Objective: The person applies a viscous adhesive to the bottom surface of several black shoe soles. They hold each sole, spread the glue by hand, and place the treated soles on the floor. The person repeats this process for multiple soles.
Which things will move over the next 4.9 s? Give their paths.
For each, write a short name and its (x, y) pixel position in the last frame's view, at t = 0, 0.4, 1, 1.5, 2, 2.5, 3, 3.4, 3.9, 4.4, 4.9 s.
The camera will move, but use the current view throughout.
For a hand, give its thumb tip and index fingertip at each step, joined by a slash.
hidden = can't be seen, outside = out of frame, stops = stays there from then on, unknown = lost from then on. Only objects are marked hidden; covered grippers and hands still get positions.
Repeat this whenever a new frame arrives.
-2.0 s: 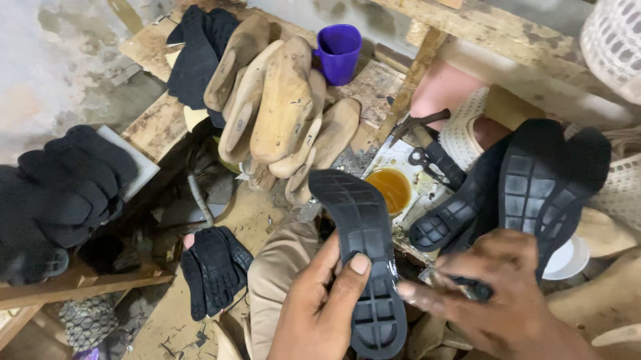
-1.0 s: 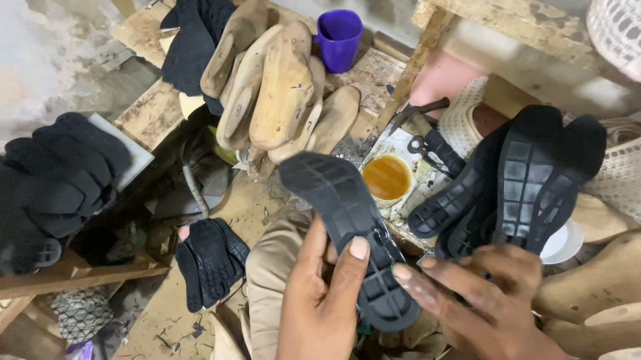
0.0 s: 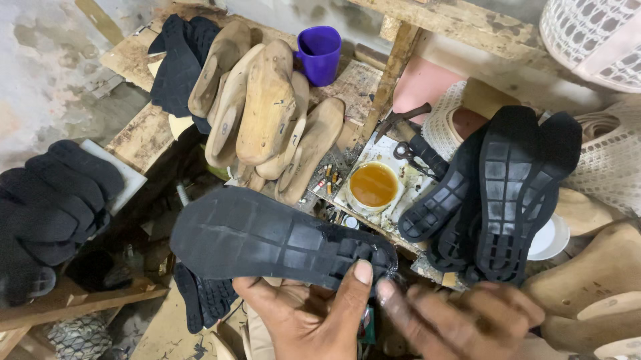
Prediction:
black rubber shoe sole: (282, 242) (275, 233) (368, 259) (364, 257) (345, 272) (347, 267) (362, 275) (374, 279) (362, 274) (336, 258) (355, 247)
left hand: (357, 271)/(270, 240) (350, 260)/(261, 230) (372, 250)/(331, 192) (376, 285)/(357, 238) (349, 288)/(334, 246) (350, 283)/(333, 236) (359, 299)/(350, 245) (370, 305)/(362, 247) (357, 294)/(350, 243) (343, 278)/(332, 237) (362, 297)/(355, 240)
right hand: (414, 315)/(389, 297) (419, 328)/(383, 316) (421, 300)/(485, 231) (403, 280)/(422, 201) (385, 213)/(386, 191) (407, 217)/(391, 212) (440, 246)/(400, 222) (425, 241)/(387, 223) (425, 264)/(379, 253) (382, 215)/(383, 190) (406, 243)/(373, 217)

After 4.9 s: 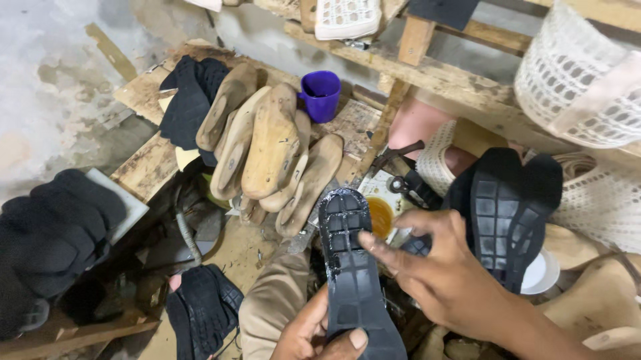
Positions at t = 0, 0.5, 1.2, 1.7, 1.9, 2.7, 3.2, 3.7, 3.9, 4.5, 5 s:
black rubber shoe sole: (355, 280) (349, 279) (322, 281) (343, 280) (349, 286) (338, 289) (320, 273) (304, 262) (301, 258) (259, 241) (349, 287)
left hand: (362, 332)/(355, 273) (358, 320)/(356, 265) (332, 306)/(323, 255) (353, 325)/(344, 257) (359, 330)/(354, 263) (354, 317)/(326, 243) (357, 295)/(294, 238) (348, 278)/(273, 243) (343, 281)/(271, 249) (256, 266)/(170, 204) (349, 279)/(346, 241)
right hand: (404, 277)/(372, 251) (412, 283)/(383, 287) (393, 245)/(398, 231) (411, 255)/(393, 269) (405, 266)/(378, 271) (416, 296)/(400, 303) (442, 340)/(420, 298) (438, 348)/(394, 314) (429, 346)/(384, 312) (380, 244)/(380, 211) (437, 264)/(414, 249)

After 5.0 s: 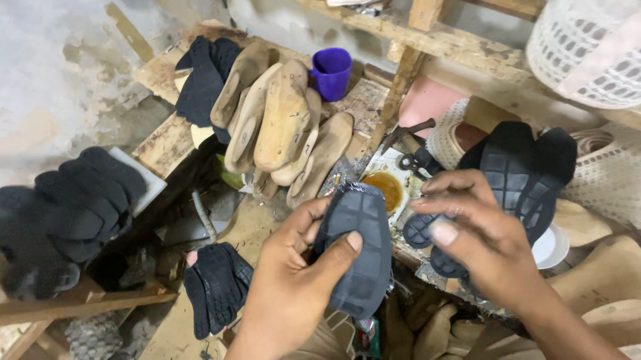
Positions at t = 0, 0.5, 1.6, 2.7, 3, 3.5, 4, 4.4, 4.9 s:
black rubber shoe sole: (356, 250) (358, 263) (341, 251) (326, 266) (334, 272) (364, 276) (349, 271) (331, 254) (335, 261)
left hand: (355, 241)/(353, 208) (350, 251)/(343, 211) (340, 268)/(332, 220) (328, 267)/(311, 236) (338, 284)/(322, 240) (365, 302)/(352, 233) (352, 297)/(339, 227) (303, 241)/(303, 213) (277, 247)/(324, 221)
right hand: (442, 231)/(420, 217) (414, 242)/(391, 241) (412, 269)/(371, 279) (396, 229)/(378, 196) (395, 215)/(395, 199) (406, 245)/(360, 230) (403, 260)/(360, 257) (378, 287)/(382, 227) (380, 215)/(386, 183)

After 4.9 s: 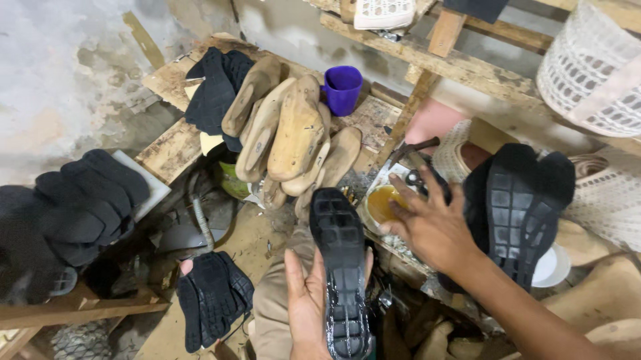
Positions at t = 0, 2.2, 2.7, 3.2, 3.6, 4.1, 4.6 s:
black rubber shoe sole: (343, 272) outside outside hidden hidden hidden hidden
black rubber shoe sole: (511, 218) hidden hidden hidden (487, 233) (500, 234) (334, 261)
left hand: (286, 256)/(333, 232) (259, 192)/(245, 190) (260, 189)/(256, 191) (288, 179)/(287, 179) (218, 294)/(200, 287) (493, 249)/(476, 233) (346, 275)/(340, 244)

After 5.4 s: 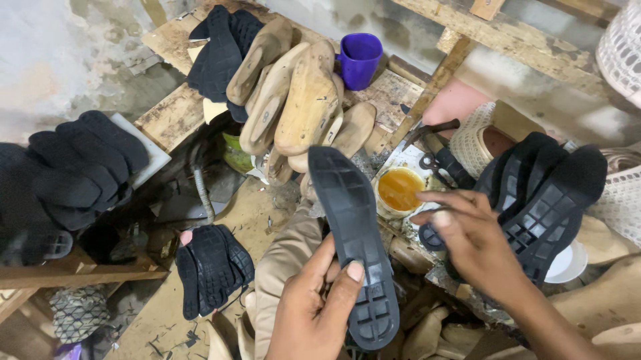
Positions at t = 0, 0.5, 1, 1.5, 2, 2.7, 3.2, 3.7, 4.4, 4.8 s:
black rubber shoe sole: (356, 245) (376, 247) (359, 252) (340, 245) (370, 253) (367, 266) (349, 250) (315, 245) (356, 276) (341, 263)
left hand: (356, 266)/(356, 229) (370, 269)/(371, 233) (361, 278)/(351, 231) (340, 264)/(329, 219) (361, 260)/(362, 222) (361, 265)/(352, 220) (359, 284)/(321, 219) (368, 283)/(276, 232) (364, 255)/(321, 200) (348, 282)/(337, 242)
right hand: (436, 221)/(421, 220) (414, 280)/(431, 215) (435, 282)/(440, 228) (434, 272)/(432, 213) (426, 293)/(396, 268) (429, 324)/(408, 309) (427, 316)/(416, 300) (410, 319)/(406, 310) (392, 305)/(430, 231) (401, 235)/(409, 187)

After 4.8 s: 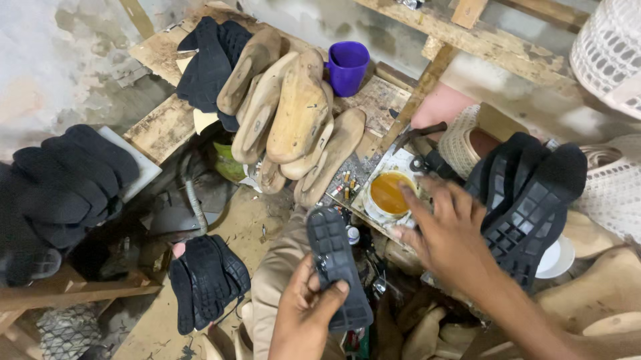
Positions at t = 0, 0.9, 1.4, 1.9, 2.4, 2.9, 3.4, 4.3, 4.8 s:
black rubber shoe sole: (338, 268) (370, 288) (351, 279) (350, 271) (371, 271) (364, 264) (360, 267) (336, 241) (322, 221)
left hand: (345, 287)/(333, 247) (368, 309)/(361, 251) (354, 281)/(351, 252) (355, 296)/(340, 247) (374, 317)/(372, 260) (371, 295)/(359, 237) (369, 288)/(352, 229) (369, 283)/(328, 213) (365, 245)/(299, 201)
right hand: (395, 237)/(402, 190) (432, 258)/(387, 246) (417, 267)/(375, 260) (410, 225)/(405, 218) (415, 253)/(397, 237) (414, 277)/(402, 274) (431, 280)/(406, 284) (431, 293)/(410, 277) (425, 293)/(410, 273)

